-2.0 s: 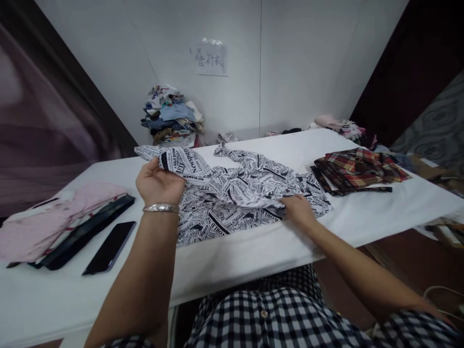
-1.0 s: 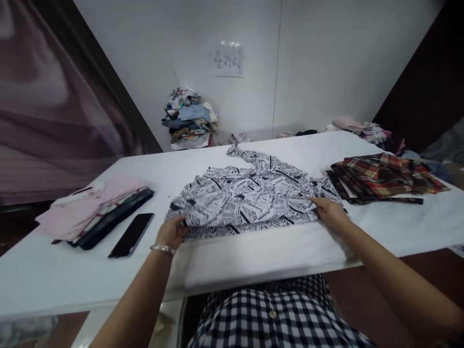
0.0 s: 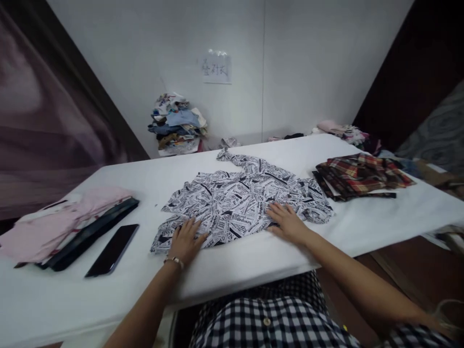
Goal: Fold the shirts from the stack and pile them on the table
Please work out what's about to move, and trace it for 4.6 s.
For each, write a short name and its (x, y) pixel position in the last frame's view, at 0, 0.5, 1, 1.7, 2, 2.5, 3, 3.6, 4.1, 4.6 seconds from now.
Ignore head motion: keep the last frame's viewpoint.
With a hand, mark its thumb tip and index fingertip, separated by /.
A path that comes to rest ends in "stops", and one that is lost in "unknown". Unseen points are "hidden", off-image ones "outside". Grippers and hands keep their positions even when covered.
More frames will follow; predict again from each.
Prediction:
black and white newspaper-print shirt: (239, 203) (233, 204) (233, 203) (243, 208) (248, 208) (245, 209) (242, 213) (240, 210) (240, 211) (248, 210)
left hand: (205, 234)/(202, 222) (195, 253)/(195, 244) (180, 245)/(184, 241) (181, 248)/(188, 241) (187, 208)/(190, 208) (203, 184)/(206, 180) (203, 184)/(205, 181) (204, 184)/(206, 182) (203, 183)/(205, 184) (199, 174)/(202, 175)
right hand: (268, 229)/(264, 212) (326, 211)/(321, 205) (323, 215)/(319, 217) unknown

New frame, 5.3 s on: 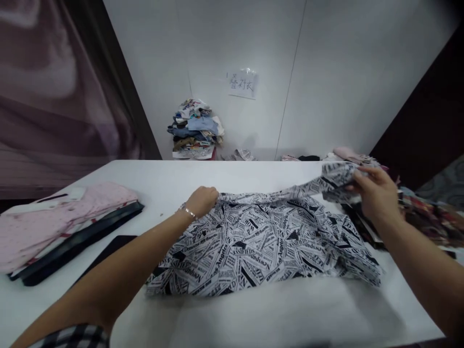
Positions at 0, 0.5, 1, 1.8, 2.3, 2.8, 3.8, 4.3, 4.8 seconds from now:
black and white newspaper-print shirt: (265, 240) (275, 246) (273, 240) (266, 243) (261, 241) (254, 242) (254, 240) (255, 237) (260, 237)
left hand: (214, 199)/(215, 202) (223, 232)/(220, 231) (209, 200)/(206, 200) (217, 224)/(211, 220) (198, 210)/(200, 213) (209, 200)/(209, 197) (229, 217)/(229, 206) (233, 227)/(234, 217) (230, 218)/(231, 215)
right hand: (352, 173)/(357, 170) (389, 241)/(390, 233) (331, 238)/(328, 235) (302, 237)/(299, 223) (317, 242)/(303, 236) (303, 194)/(304, 199) (293, 209)/(291, 201) (367, 245)/(355, 230) (354, 227)/(345, 223)

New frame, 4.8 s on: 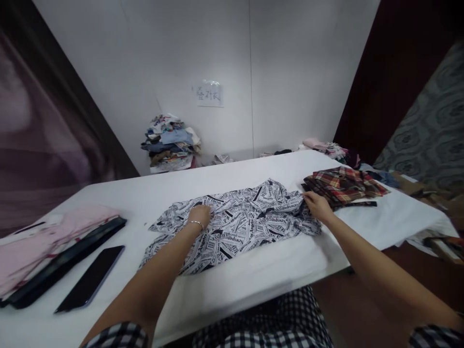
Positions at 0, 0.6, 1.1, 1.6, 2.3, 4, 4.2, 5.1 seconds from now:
black and white newspaper-print shirt: (236, 224) (237, 222) (227, 223) (227, 223) (225, 225) (234, 224) (235, 227) (249, 226)
left hand: (209, 214)/(210, 212) (199, 217)/(202, 222) (279, 225)/(282, 208) (281, 217)/(289, 215) (276, 219)/(276, 219) (188, 208)/(183, 209) unknown
right hand: (305, 199)/(300, 198) (311, 204)/(306, 201) (280, 219)/(276, 219) (303, 230)/(305, 233) (286, 197)/(284, 194) (274, 187)/(272, 186) (268, 189)/(266, 188) (236, 215)/(233, 211)

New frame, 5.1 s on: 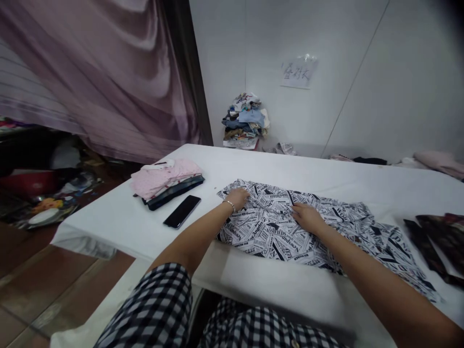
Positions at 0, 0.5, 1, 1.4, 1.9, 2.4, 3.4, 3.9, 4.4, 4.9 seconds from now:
black and white newspaper-print shirt: (304, 232) (306, 232) (301, 230) (281, 224) (278, 222) (279, 223) (317, 233) (315, 232) (336, 241) (335, 239)
left hand: (245, 202)/(249, 200) (242, 205)/(244, 208) (246, 195)/(244, 193) (250, 198)/(247, 191) (256, 200)/(252, 192) (253, 201)/(249, 192) (236, 201)/(225, 201) (234, 200)/(234, 198) (306, 210)/(299, 205) (296, 275)/(290, 242)
right hand: (293, 214)/(290, 208) (298, 215)/(293, 215) (320, 213)/(320, 205) (337, 215)/(339, 208) (372, 220)/(375, 220) (340, 211)/(346, 204) (265, 221)/(267, 207) (265, 223)/(266, 210) (308, 203)/(295, 203) (300, 206)/(300, 204)

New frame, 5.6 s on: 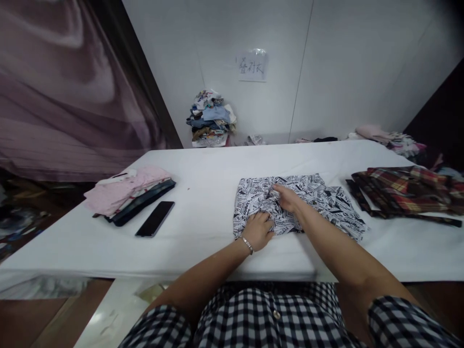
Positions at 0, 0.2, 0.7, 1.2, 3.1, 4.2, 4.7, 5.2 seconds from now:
black and white newspaper-print shirt: (296, 205) (296, 205) (297, 206) (294, 205) (285, 208) (305, 204) (298, 204) (289, 205)
left hand: (275, 234)/(275, 226) (278, 236)/(280, 226) (261, 203)/(262, 199) (272, 187)/(269, 189) (231, 193)/(228, 198) (291, 180)/(286, 175) (265, 193)/(261, 193) (263, 194)/(262, 192)

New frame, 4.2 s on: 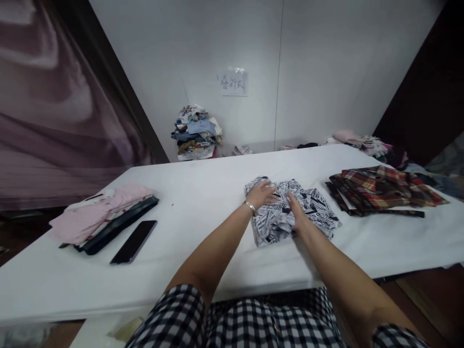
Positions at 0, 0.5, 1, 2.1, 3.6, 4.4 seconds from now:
black and white newspaper-print shirt: (289, 211) (284, 210) (275, 213) (256, 221) stops
left hand: (273, 188)/(270, 183) (251, 203)/(248, 203) (249, 204)/(248, 202) (231, 222)/(223, 216) (249, 194)/(248, 195) (229, 233)/(231, 230)
right hand: (285, 190)/(268, 198) (280, 200)/(281, 194) (269, 209)/(274, 197) (269, 228)/(263, 211) (266, 231)/(267, 228) (294, 245)/(291, 220)

